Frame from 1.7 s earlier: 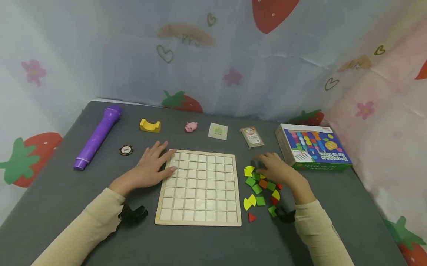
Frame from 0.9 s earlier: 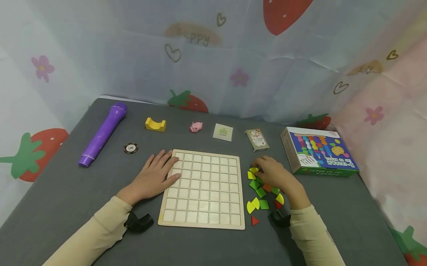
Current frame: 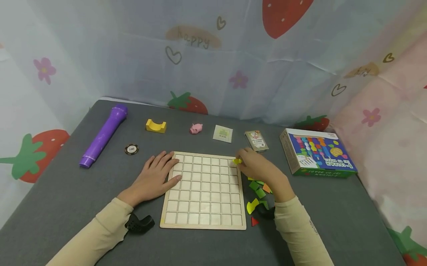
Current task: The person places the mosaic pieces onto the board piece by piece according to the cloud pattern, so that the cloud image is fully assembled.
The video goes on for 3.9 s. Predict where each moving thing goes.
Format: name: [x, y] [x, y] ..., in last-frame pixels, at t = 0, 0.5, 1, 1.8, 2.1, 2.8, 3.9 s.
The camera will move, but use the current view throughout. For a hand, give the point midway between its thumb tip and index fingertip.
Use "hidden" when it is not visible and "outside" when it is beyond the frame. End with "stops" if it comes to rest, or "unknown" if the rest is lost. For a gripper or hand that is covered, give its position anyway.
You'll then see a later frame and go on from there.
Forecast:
yellow quarter-circle mosaic piece: [238, 161] [207, 163] [197, 168] stops
right hand: [233, 161] [207, 162] [195, 166] [195, 168] [195, 168] [243, 173] [259, 184]

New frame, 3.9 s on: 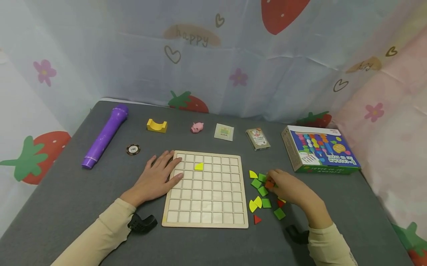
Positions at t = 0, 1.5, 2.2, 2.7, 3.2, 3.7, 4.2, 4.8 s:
orange square mosaic piece: [270, 185] [210, 167] stops
right hand: [261, 182] [207, 167] [205, 168] [205, 168] [230, 162] [263, 172] [259, 171] [259, 169]

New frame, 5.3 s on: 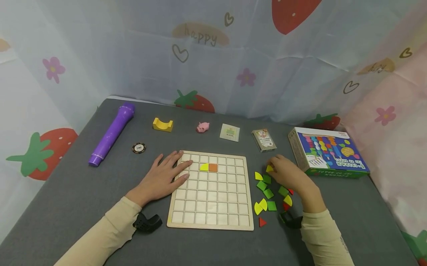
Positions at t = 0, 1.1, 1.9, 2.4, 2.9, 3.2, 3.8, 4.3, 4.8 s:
yellow quarter-circle mosaic piece: [270, 168] [226, 169] [221, 168] stops
yellow quarter-circle mosaic piece: [258, 176] [258, 176] [258, 176] [258, 176] [258, 176] [258, 176] [258, 175] [254, 171] [238, 174]
right hand: [261, 167] [221, 167] [216, 167] [219, 163] [251, 166] [256, 172] [251, 174] [247, 171] [231, 174]

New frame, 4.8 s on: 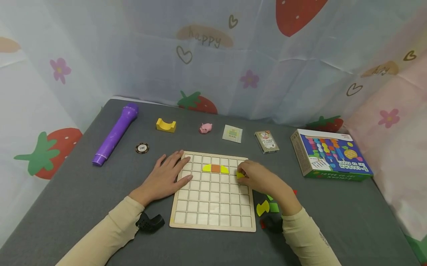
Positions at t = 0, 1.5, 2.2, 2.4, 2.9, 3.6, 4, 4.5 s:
yellow quarter-circle mosaic piece: [240, 175] [232, 179] stops
yellow quarter-circle mosaic piece: [260, 210] [260, 210] [260, 210] [260, 210] [258, 207] [259, 207] [259, 209] [256, 200]
right hand: [234, 175] [227, 175] [259, 185] [262, 191] [253, 205] [253, 199] [253, 204] [249, 197]

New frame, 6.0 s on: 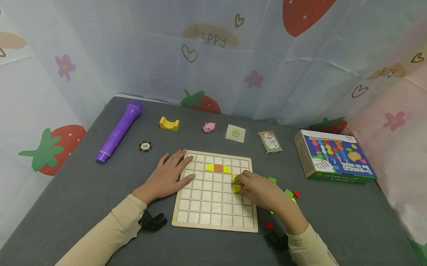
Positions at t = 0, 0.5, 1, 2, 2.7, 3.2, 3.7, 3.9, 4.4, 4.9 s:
yellow quarter-circle mosaic piece: hidden hidden hidden [291, 201] [279, 196] [272, 189] [229, 172] [215, 173] [202, 176] [199, 175]
right hand: [233, 184] [233, 183] [248, 181] [281, 199] [269, 193] [264, 187] [225, 173] [213, 172] [200, 174] [197, 173]

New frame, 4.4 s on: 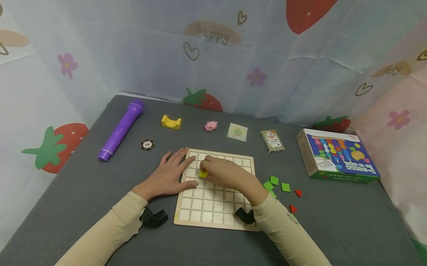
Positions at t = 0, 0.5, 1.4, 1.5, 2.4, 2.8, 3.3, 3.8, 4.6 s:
yellow quarter-circle mosaic piece: [272, 207] [272, 207] [272, 207] [272, 207] [272, 207] [269, 203] [266, 201] [255, 192] [206, 182]
right hand: [202, 173] [199, 172] [218, 171] [225, 171] [264, 202] [262, 201] [257, 197] [248, 190] [203, 182]

